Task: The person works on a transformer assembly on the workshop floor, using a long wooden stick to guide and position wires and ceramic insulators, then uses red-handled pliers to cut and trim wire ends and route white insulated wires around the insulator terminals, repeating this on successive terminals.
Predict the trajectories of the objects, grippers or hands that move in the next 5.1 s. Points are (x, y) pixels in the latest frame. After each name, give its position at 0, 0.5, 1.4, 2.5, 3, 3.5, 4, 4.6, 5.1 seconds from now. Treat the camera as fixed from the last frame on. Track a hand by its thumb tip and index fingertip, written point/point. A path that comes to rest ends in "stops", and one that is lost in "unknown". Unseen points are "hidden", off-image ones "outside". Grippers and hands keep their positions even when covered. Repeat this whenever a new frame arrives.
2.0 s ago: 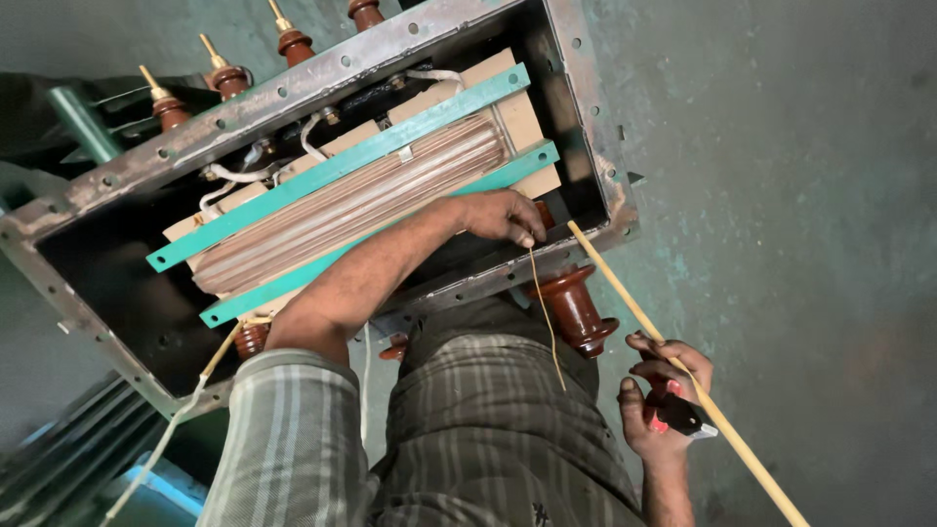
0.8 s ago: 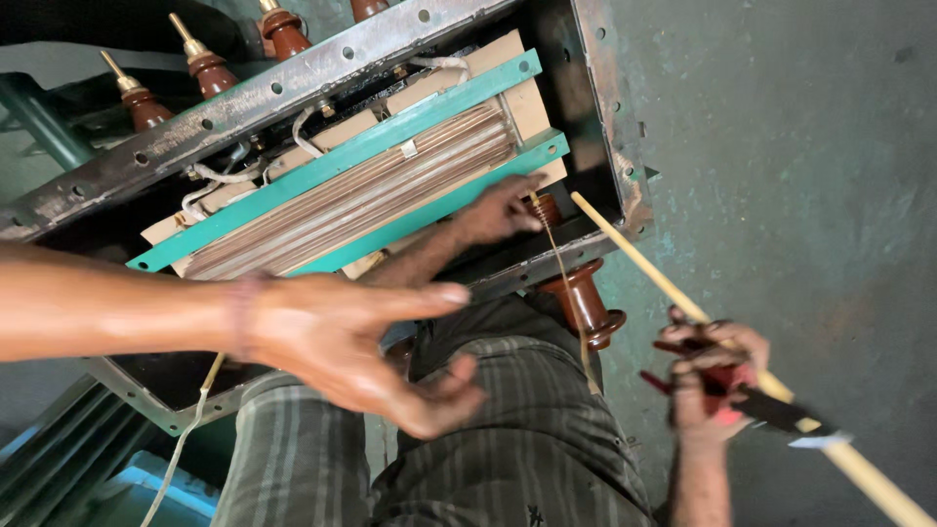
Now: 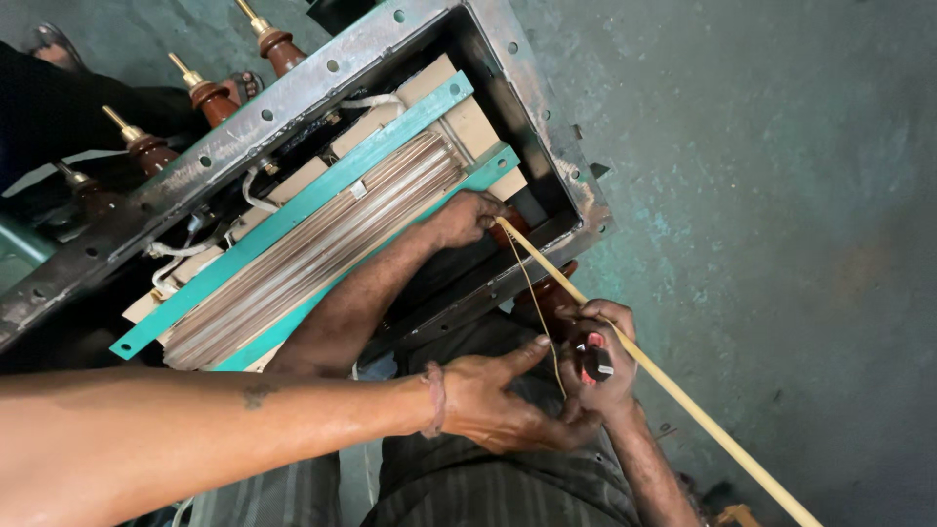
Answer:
long yellow stick-like sleeve: (659, 376) (646, 393) (817, 343) (804, 383) (740, 400) (742, 418) (759, 452) (577, 351) (660, 320)
red-handled pliers: (593, 359) (581, 369) (621, 393) (608, 379) (617, 392) (608, 404) (593, 372) (620, 353) (377, 363)
left hand: (527, 342)/(587, 410) (552, 365)/(571, 389) (634, 322)/(647, 290) (637, 369)/(626, 356) (660, 401)/(679, 386) (642, 428)/(680, 417) (634, 406)/(676, 408) (635, 349)/(656, 345) (610, 382)/(632, 367)
right hand: (565, 340)/(569, 329) (574, 344)/(570, 332) (607, 407)/(626, 379) (601, 416)/(601, 395) (598, 449)/(592, 405) (583, 440)/(580, 412) (563, 399)/(570, 381) (604, 405)/(603, 376) (429, 397)/(402, 362)

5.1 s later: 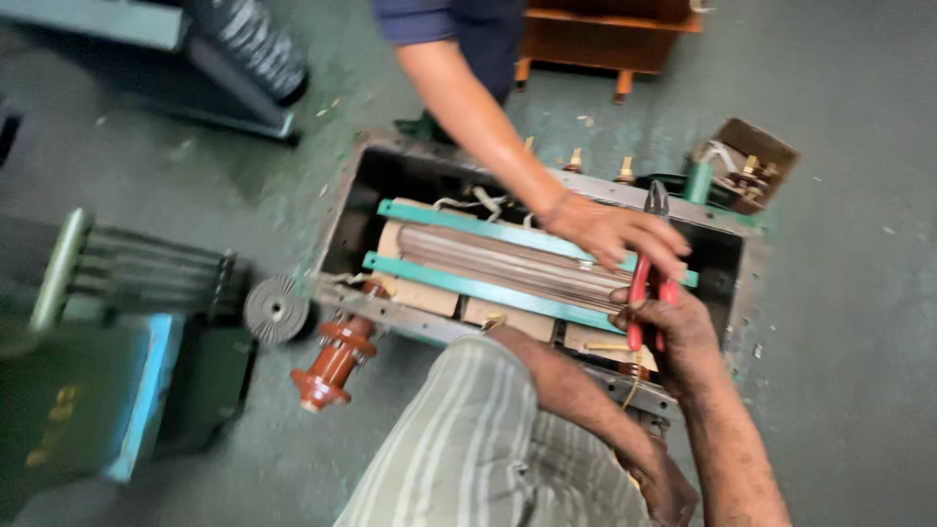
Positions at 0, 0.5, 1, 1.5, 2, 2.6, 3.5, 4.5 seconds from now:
long yellow stick-like sleeve: (757, 481) (909, 498) outside (836, 355) (731, 323) (745, 332) (750, 331) (681, 272)
red-handled pliers: (653, 261) hidden hidden hidden hidden (387, 141) stops
short yellow sleeve piece: hidden hidden hidden (726, 518) outside outside outside (701, 493)
left hand: (680, 493)/(703, 505) (785, 505)/(818, 509) (809, 512)/(837, 516) (810, 405)/(838, 395) (633, 449)/(669, 458) (656, 459)/(696, 475) (665, 461)/(699, 476) (656, 413)/(663, 407)
right hand: (640, 311)/(629, 293) (811, 519)/(838, 496) (729, 484)/(720, 468) (714, 510)/(717, 502) (671, 526)/outside outside (704, 511)/(748, 507) (678, 476)/(701, 470)

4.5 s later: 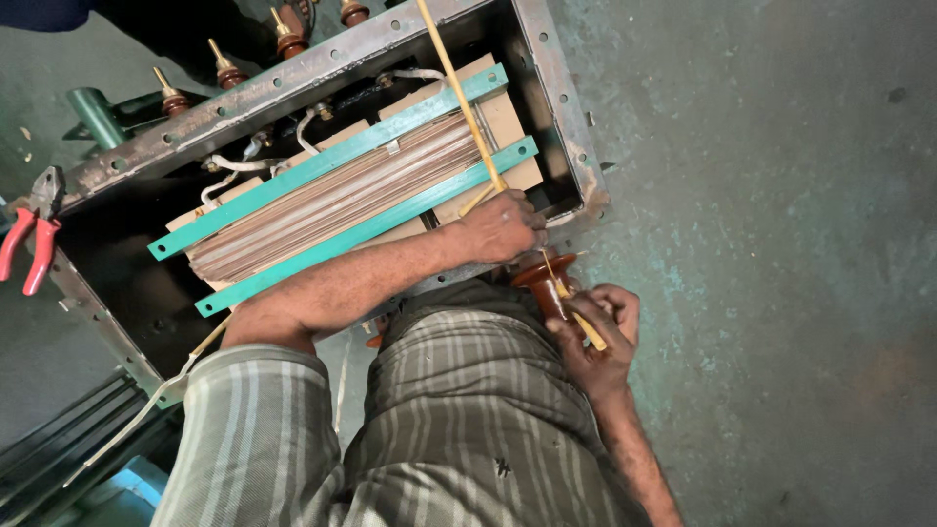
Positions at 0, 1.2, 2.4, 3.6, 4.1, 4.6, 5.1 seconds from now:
long yellow stick-like sleeve: (461, 100) (466, 103) (380, 130) (358, 167) (303, 305) outside outside
short yellow sleeve piece: (583, 316) (540, 283) hidden (533, 200) (527, 307) hidden hidden
left hand: (530, 250)/(532, 239) (528, 248)/(530, 240) (535, 286)/(567, 262) (502, 306)/(529, 270) (558, 386)/(567, 386) outside outside
right hand: (561, 313)/(573, 300) (550, 297)/(561, 288) (538, 278)/(544, 270) (523, 241)/(551, 188) (579, 323)/(592, 289) (507, 374)/(482, 368) (259, 499)/(252, 496)

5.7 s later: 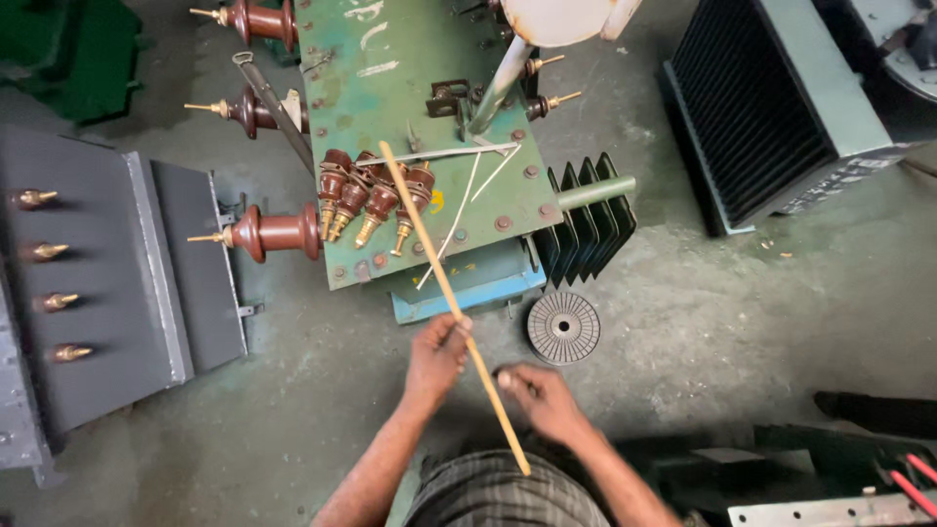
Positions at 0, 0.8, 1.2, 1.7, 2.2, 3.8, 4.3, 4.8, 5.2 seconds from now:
long yellow stick-like sleeve: (455, 310) (438, 148) (475, 153) stops
short white sleeve: (495, 171) (495, 171) (507, 183) (537, 215) (609, 379) outside outside outside outside
left hand: (465, 323)/(468, 327) (442, 171)/(431, 157) (453, 170)/(445, 157) (461, 195)/(460, 182) (553, 285)/(564, 264) outside outside (458, 258)/(443, 253) (464, 226)/(450, 220)
right hand: (500, 378)/(498, 374) (499, 214)/(490, 192) (485, 211)/(485, 202) (544, 243)/(546, 229) (618, 390)/(618, 386) outside unknown

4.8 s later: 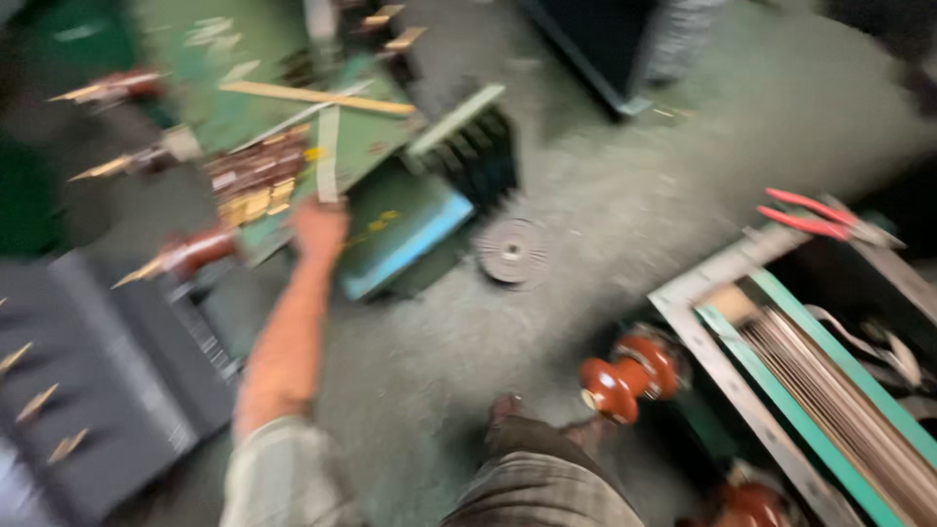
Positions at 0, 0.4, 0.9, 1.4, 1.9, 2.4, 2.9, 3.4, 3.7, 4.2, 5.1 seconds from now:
red-handled pliers: (830, 221) (830, 221) (830, 221) (830, 221) (822, 229) (715, 263) outside outside outside outside outside
short white sleeve: outside (630, 456) (435, 210) (336, 143) (336, 143) (336, 143) (336, 143) hidden hidden hidden hidden
long white sleeve: (328, 154) (330, 163) (345, 265) (437, 323) (467, 328) (552, 296) (699, 504) outside outside outside outside
left hand: (339, 192)/(327, 196) (341, 169)/(326, 169) (354, 287)/(359, 286) (427, 335)/(434, 327) (435, 352)/(438, 345) (525, 320)/(530, 316) (638, 501)/(642, 493) outside outside outside outside
right hand: (758, 488)/(769, 493) (647, 443)/(650, 447) (432, 192)/(428, 195) (717, 194)/(739, 199) (808, 204)/(855, 219) (704, 259)/(763, 250) outside outside outside outside outside

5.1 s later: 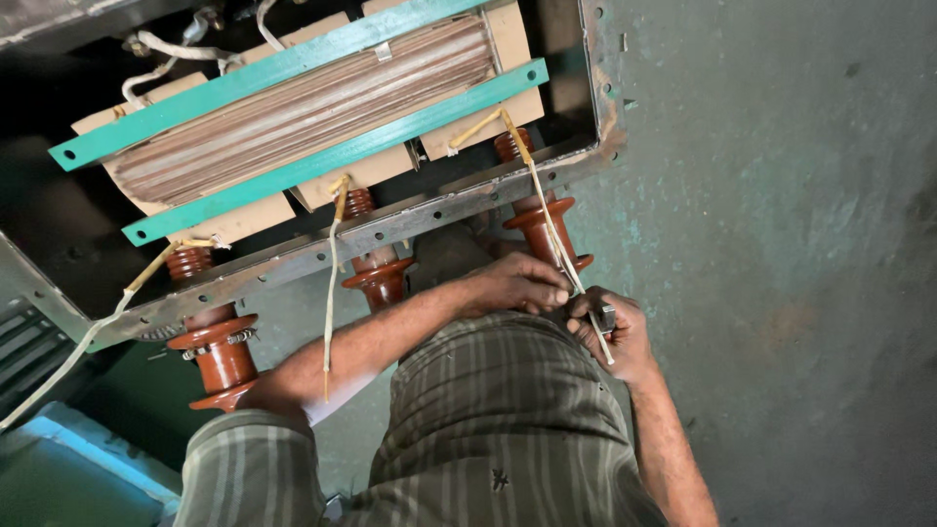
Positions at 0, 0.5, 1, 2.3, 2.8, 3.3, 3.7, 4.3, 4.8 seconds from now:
red-handled pliers: (603, 319) (606, 330) (617, 322) (626, 317) (660, 334) (686, 361) (682, 332) (618, 335) (563, 344)
long white sleeve: (568, 266) (569, 271) (575, 265) (570, 261) (593, 270) (615, 314) (635, 312) (566, 294) (500, 341)
left hand: (561, 296)/(570, 296) (567, 309)/(563, 311) (549, 192)/(570, 208) (566, 211)/(575, 210) (548, 311)/(549, 301) (639, 348)/(645, 341) (653, 324)/(658, 317) (578, 294)/(570, 289) (510, 335)/(507, 328)
right hand: (567, 321)/(578, 318) (569, 331)/(582, 328) (576, 321)/(584, 318) (594, 305)/(613, 296) (636, 309)/(662, 303) (637, 341)/(666, 324) (639, 340)/(659, 297) (604, 354)/(604, 333) (576, 368)/(550, 324)

